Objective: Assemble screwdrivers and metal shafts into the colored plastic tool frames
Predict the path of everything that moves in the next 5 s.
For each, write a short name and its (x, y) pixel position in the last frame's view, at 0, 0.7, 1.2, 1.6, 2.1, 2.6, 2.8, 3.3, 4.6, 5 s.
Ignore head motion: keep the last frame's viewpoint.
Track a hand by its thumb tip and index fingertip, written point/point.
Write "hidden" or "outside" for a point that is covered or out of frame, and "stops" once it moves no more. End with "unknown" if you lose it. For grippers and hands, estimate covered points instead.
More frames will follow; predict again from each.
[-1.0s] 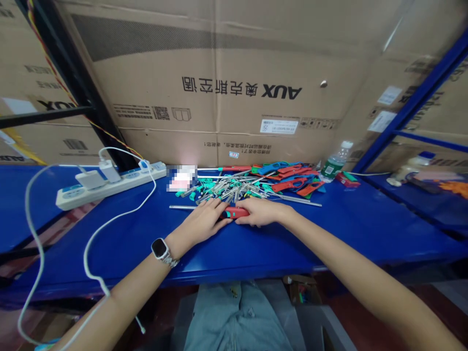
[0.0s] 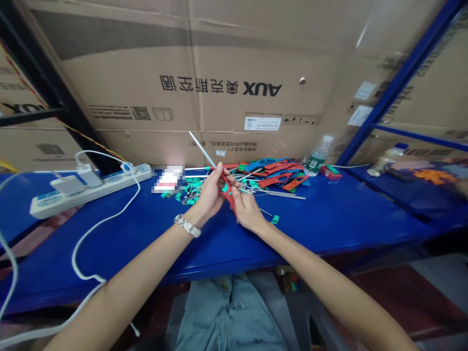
red utility lighter with long metal shaft: (224, 183) (240, 194) (209, 187) (197, 199) (207, 194) (207, 195) (208, 194) (216, 187) (224, 189) (222, 192)
small green plastic collar: (275, 219) (279, 211) (245, 167) (237, 172) hidden hidden hidden hidden hidden hidden
left hand: (224, 159)/(228, 174) (250, 193)/(245, 197) (219, 189)/(212, 194) (207, 195)/(203, 200) (211, 193)/(210, 198) (210, 199)/(209, 185) (209, 199)/(211, 184) (220, 196)/(222, 180) (217, 201)/(215, 205) (221, 201)/(217, 206)
right hand: (229, 188)/(227, 206) (274, 209)/(272, 205) (250, 163)/(248, 167) (230, 166)/(237, 178) (215, 176)/(225, 172) (206, 188)/(213, 187) (206, 190)/(212, 189) (209, 186)/(216, 187) (230, 167)/(237, 192) (227, 170)/(232, 193)

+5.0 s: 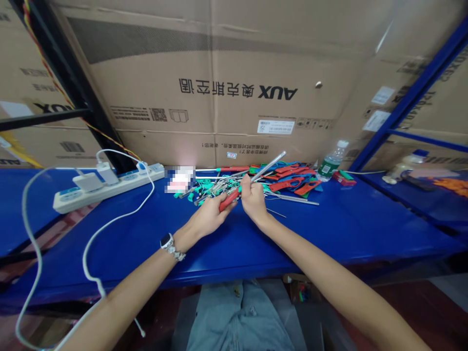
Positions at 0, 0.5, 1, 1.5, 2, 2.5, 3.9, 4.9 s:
red utility lighter with long metal shaft: (235, 194) (233, 189) (233, 198) (227, 205) (231, 216) (233, 214) (220, 220) (229, 219)
small green plastic collar: hidden hidden (244, 182) hidden hidden hidden (210, 223) hidden
black and yellow screwdriver: (249, 201) (249, 201) hidden hidden hidden (252, 197) (238, 177) (247, 171)
left hand: (233, 203)/(229, 208) (227, 198)/(220, 202) (230, 195)/(225, 212) (222, 204)/(218, 221) (232, 216)/(219, 229) (236, 219)/(234, 214) (214, 194)/(214, 196) (234, 223)/(225, 218)
right hand: (242, 172)/(246, 195) (251, 177)/(253, 196) (232, 190)/(234, 201) (226, 214)/(233, 202) (230, 222)/(227, 218) (247, 204)/(251, 199) (220, 181)/(224, 188) (229, 173)/(230, 182)

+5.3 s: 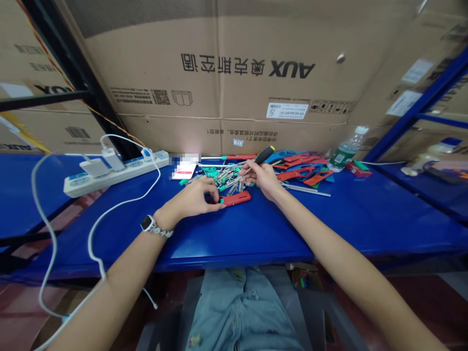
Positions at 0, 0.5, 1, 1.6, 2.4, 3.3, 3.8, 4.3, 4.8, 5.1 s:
red utility lighter with long metal shaft: (222, 202) (223, 201) (222, 205) (221, 204) (234, 201) stops
black and yellow screwdriver: (262, 157) (262, 157) (260, 159) (256, 160) (263, 152) (251, 162) (248, 161) (246, 162) stops
left hand: (225, 205)/(215, 205) (231, 205)/(229, 199) (235, 196)/(229, 194) (229, 192)/(226, 197) (249, 208)/(240, 198) (244, 204)/(236, 201) (244, 204)/(237, 201) (244, 204)/(237, 201) (243, 204)/(239, 200) (243, 203)/(240, 198)
right hand: (243, 159)/(244, 168) (244, 160)/(244, 168) (240, 159)/(242, 172) (234, 162)/(237, 175) (247, 156)/(249, 171) (234, 170)/(241, 181) (234, 171)/(239, 184) (233, 173)/(239, 184) (230, 177)/(236, 184) (230, 176)/(238, 184)

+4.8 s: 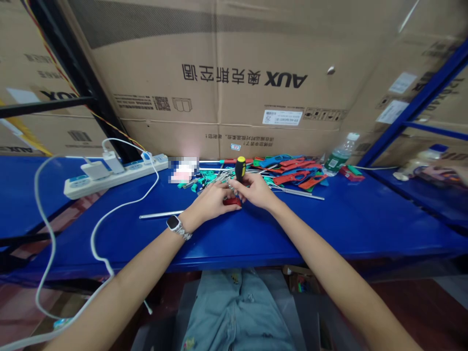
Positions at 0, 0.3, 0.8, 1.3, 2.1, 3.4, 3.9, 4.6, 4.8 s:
left hand: (240, 206)/(236, 202) (239, 206)/(237, 201) (234, 190)/(229, 187) (258, 162)/(252, 167) (246, 161)/(245, 160) (249, 159)/(257, 150) (246, 159)/(250, 158) (248, 160)/(251, 158) (249, 161)/(255, 157)
right hand: (226, 180)/(233, 188) (227, 179)/(235, 188) (230, 177)/(236, 185) (231, 181)/(239, 183) (234, 180)/(236, 175) (235, 183)/(233, 185) (235, 179)/(241, 177) (233, 178)/(237, 175) (235, 180)/(237, 181)

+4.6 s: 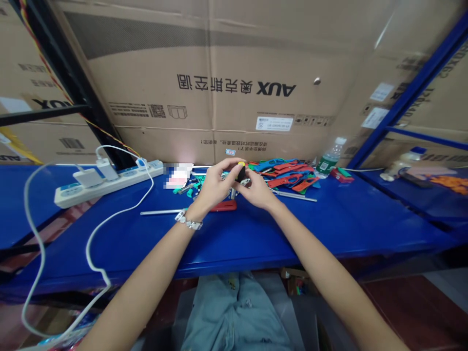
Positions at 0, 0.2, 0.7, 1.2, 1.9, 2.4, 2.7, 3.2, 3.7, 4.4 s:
black and yellow screwdriver: (241, 173) (241, 172) (239, 173) (240, 171) (235, 173) (230, 171) (237, 173) (247, 173) (235, 170) (254, 201)
left hand: (243, 165)/(246, 163) (244, 166)/(249, 162) (245, 165)/(253, 153) (245, 165)/(246, 163) (242, 163)/(243, 161) (245, 163)/(242, 168) (234, 179)/(234, 179) (232, 209)/(228, 204) (232, 209)/(228, 203) (221, 212)/(216, 207)
right hand: (229, 183)/(233, 180) (231, 185)/(233, 186) (232, 190)/(233, 189) (228, 183)/(234, 181) (228, 184)/(233, 182) (225, 187)/(234, 187) (228, 188)/(238, 185) (228, 187)/(237, 185) (228, 183)/(233, 183) (256, 207)/(262, 209)

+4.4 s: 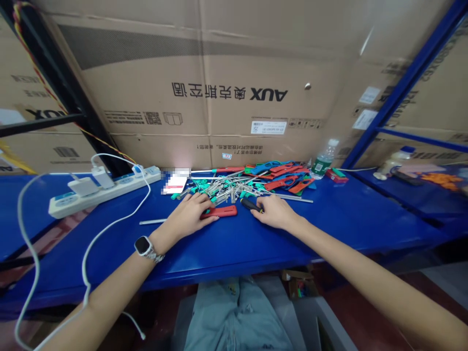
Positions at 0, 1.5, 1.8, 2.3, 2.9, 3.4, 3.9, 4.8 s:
red utility lighter with long metal shaft: (210, 213) (220, 169) stops
red plastic shell half: hidden hidden hidden hidden hidden hidden (275, 168) (225, 194)
red plastic shell half: hidden hidden hidden hidden hidden hidden (284, 161) (247, 179)
left hand: (218, 218)/(213, 212) (204, 166)/(207, 169) (209, 166)/(210, 169) (253, 173)/(252, 174) (263, 168)/(262, 164) (278, 172)/(275, 170) (271, 162)/(271, 164) (219, 199)/(214, 212)
right hand: (253, 211)/(259, 213) (236, 166)/(235, 165) (238, 167)/(234, 160) (275, 179)/(270, 177) (283, 174)/(280, 174) (286, 176)/(283, 175) (287, 174)/(283, 174) (243, 181)/(247, 183)

